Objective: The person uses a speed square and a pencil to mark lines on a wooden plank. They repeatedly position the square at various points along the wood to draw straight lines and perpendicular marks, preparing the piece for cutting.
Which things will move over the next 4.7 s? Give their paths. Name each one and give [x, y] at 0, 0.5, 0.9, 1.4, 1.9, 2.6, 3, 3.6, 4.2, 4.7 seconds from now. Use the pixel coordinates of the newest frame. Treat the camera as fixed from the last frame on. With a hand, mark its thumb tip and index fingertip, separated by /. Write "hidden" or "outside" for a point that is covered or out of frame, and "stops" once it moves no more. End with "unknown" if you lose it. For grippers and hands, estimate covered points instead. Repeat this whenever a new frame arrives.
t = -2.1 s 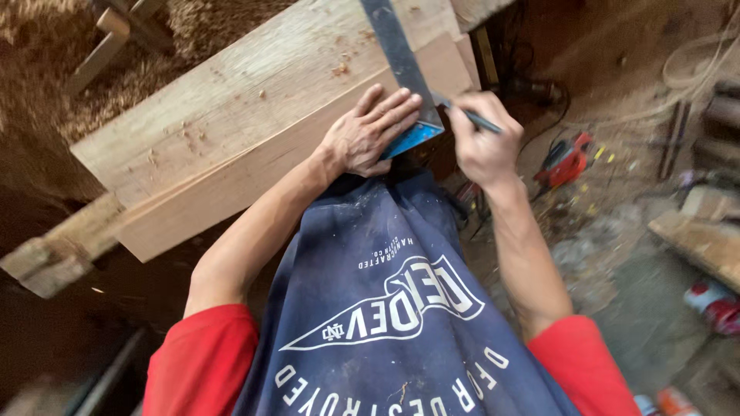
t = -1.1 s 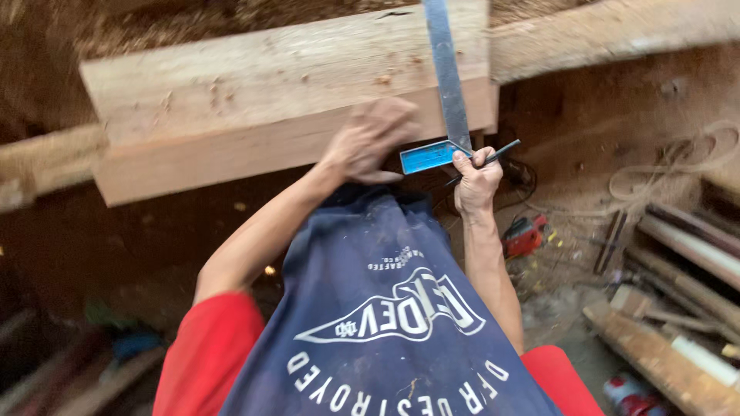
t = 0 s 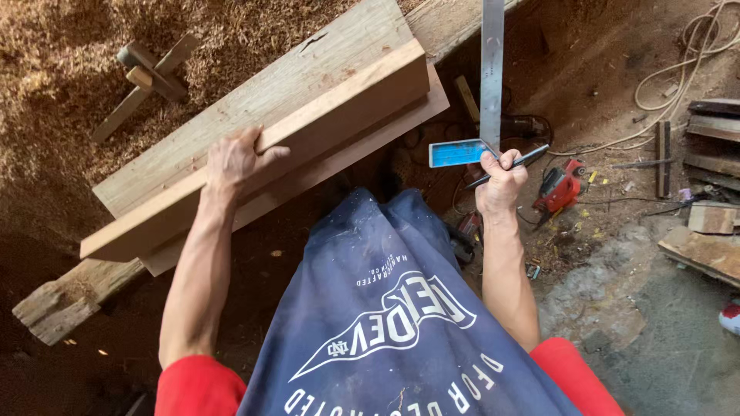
steel try square with blue handle: [490, 95] [476, 96] [466, 114] [413, 105] [324, 147] [321, 151] [292, 123] [406, 91] [402, 88] [398, 82]
dark pencil: [511, 165] [499, 159] [496, 159] [462, 160] [484, 134] [466, 116] [449, 121] [455, 135] stops
narrow reddish wooden plank: [264, 156] [279, 169] [284, 156] [271, 175] stops
left hand: [285, 153]/[255, 143] [300, 168]/[272, 136] [302, 166]/[271, 133] [402, 192]/[397, 137] [277, 167]/[291, 174] [289, 170]/[294, 178] [336, 168]/[315, 149] [387, 172]/[388, 114] [379, 174]/[396, 120] [385, 171]/[399, 115]
right hand: [486, 155]/[506, 165] [473, 149]/[493, 159] [465, 152]/[485, 165] [418, 164]/[447, 178] [471, 115]/[463, 127] [479, 101]/[456, 108] [436, 121]/[422, 136] [419, 135]/[441, 144] stops

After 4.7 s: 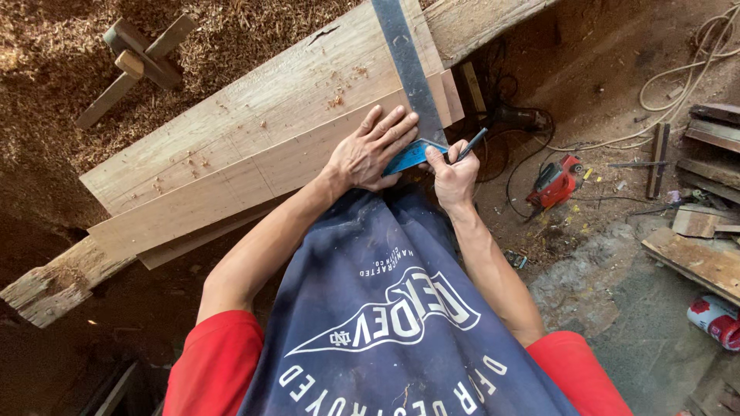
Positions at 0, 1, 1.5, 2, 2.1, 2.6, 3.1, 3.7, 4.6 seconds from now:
steel try square with blue handle: [416, 90] [414, 82] [415, 84] [292, 153] [237, 169] [174, 208] [111, 229] stops
dark pencil: [466, 151] [494, 126] [490, 159] [500, 148] [489, 144] [388, 190] [215, 217] [135, 241] [53, 232]
left hand: [396, 180]/[416, 126] [398, 178]/[416, 127] [399, 178]/[416, 127] [264, 212]/[268, 202] [204, 238]/[221, 225] [198, 247]/[204, 238] [137, 252]/[152, 247] stops
right hand: [430, 146]/[450, 159] [480, 110]/[473, 107] [476, 149]/[472, 146] [485, 137]/[480, 136] [475, 134]/[471, 132] [370, 181]/[372, 179] [203, 218]/[207, 211] [130, 246]/[132, 239] [52, 240]/[64, 235]

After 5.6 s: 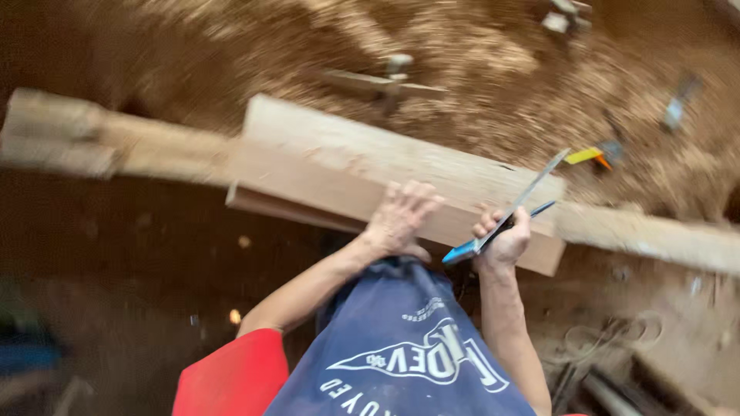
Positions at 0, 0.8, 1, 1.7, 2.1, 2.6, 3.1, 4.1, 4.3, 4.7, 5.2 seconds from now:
steel try square with blue handle: [509, 214] [589, 258] [571, 260] [491, 212] [538, 250] [534, 255] [531, 251] [535, 248] stops
dark pencil: [520, 221] [583, 282] [563, 287] [531, 269] [545, 293] [549, 292] [555, 317] [546, 297] [548, 297] [572, 304] [576, 290]
right hand: [522, 207]/[501, 216] [566, 270]/[557, 282] [552, 276]/[543, 285] [517, 266]/[511, 269] [519, 286]/[534, 297] [526, 279]/[535, 293] [563, 312]/[544, 304] [526, 286]/[535, 302] [526, 286]/[535, 302] [572, 294]/[558, 290] [572, 276]/[570, 273]

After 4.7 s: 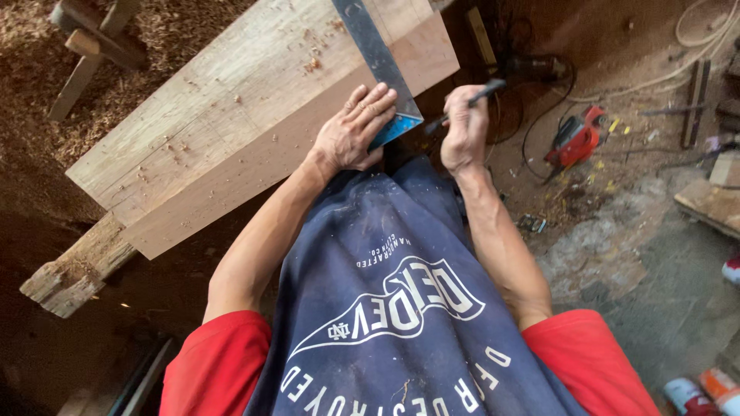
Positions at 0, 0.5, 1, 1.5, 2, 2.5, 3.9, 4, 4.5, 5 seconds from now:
steel try square with blue handle: [383, 65] [383, 62] [384, 63] [387, 64] [387, 62] [388, 66] [416, 44] [415, 42] [407, 30] [402, 36]
dark pencil: [468, 104] [439, 93] [442, 93] [484, 115] [466, 103] [433, 74] [513, 122] [514, 112] [475, 54] [486, 75]
left hand: [379, 152]/[392, 107] [378, 152]/[393, 107] [381, 151]/[394, 106] [384, 145]/[398, 102] [385, 145]/[399, 100] [386, 148]/[399, 102] [410, 129]/[427, 82] [409, 129]/[426, 82] [410, 132]/[425, 83] [406, 135]/[420, 81]
right hand: [452, 94]/[443, 98] [419, 81]/[417, 78] [425, 85]/[424, 80] [474, 105]/[470, 98] [458, 97]/[453, 87] [426, 70]/[422, 65] [506, 113]/[500, 109] [509, 102]/[502, 98] [465, 46]/[462, 37] [463, 80]/[463, 88]

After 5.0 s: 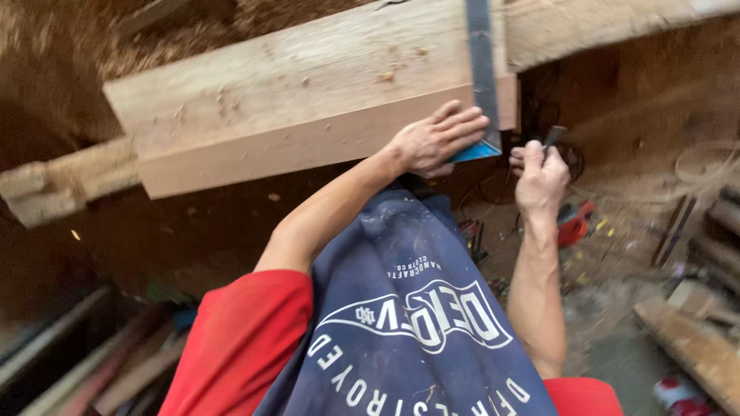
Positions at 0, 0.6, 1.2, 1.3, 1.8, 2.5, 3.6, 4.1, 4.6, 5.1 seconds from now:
steel try square with blue handle: [483, 87] [425, 123] [255, 144] [257, 143] [263, 142] [265, 140] [263, 140] [269, 139] stops
dark pencil: [546, 146] [463, 180] [297, 189] [293, 185] [312, 198] [301, 192] [260, 175] [315, 202] [305, 194] [267, 161]
left hand: [452, 170]/[485, 129] [169, 128]/[135, 110] [260, 211]/[263, 162] [253, 206]/[265, 164] [253, 196]/[266, 165] [254, 194]/[268, 164] [251, 196]/[266, 164] [259, 195]/[271, 163] stops
right hand: [524, 143]/[521, 149] [427, 180]/[445, 187] [272, 190]/[288, 194] [268, 185]/[284, 191] [306, 181]/[302, 187] [298, 187]/[296, 181] [254, 171]/[254, 164] [307, 196]/[309, 193] [299, 187]/[300, 181] [262, 157]/[260, 151]

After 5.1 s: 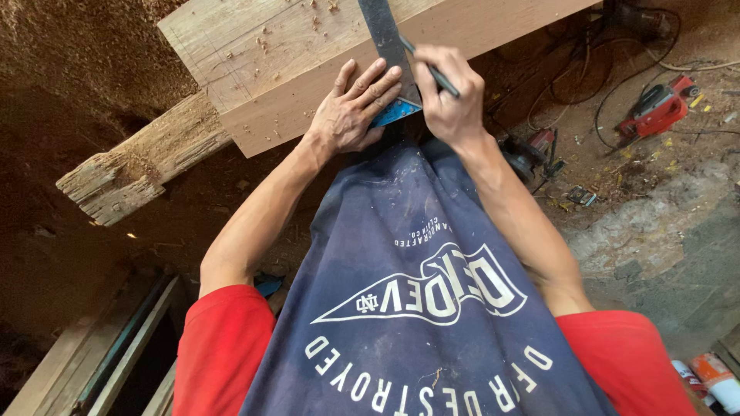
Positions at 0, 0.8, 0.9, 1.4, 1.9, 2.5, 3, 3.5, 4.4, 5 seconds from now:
steel try square with blue handle: [390, 49] [428, 33] [430, 34] [431, 34] [428, 25] [429, 29] [432, 27] [432, 22] [428, 12] [351, 43]
dark pencil: [430, 67] [517, 116] [517, 117] [525, 104] [504, 76] [508, 96] [523, 110] [526, 94] [483, 48] [566, 11]
left hand: [382, 130]/[400, 83] [413, 114]/[438, 68] [415, 114]/[440, 66] [417, 115]/[442, 66] [418, 118]/[442, 65] [417, 118]/[442, 65] [421, 114]/[445, 63] [423, 115]/[446, 63] [420, 111]/[445, 58] [356, 120]/[352, 120]
right hand: [423, 63]/[420, 54] [511, 106]/[503, 104] [513, 108]/[505, 106] [524, 93]/[514, 90] [498, 66]/[492, 59] [504, 83]/[500, 82] [518, 99]/[511, 97] [522, 84]/[514, 81] [475, 41]/[474, 32] [550, 13]/[545, 9]

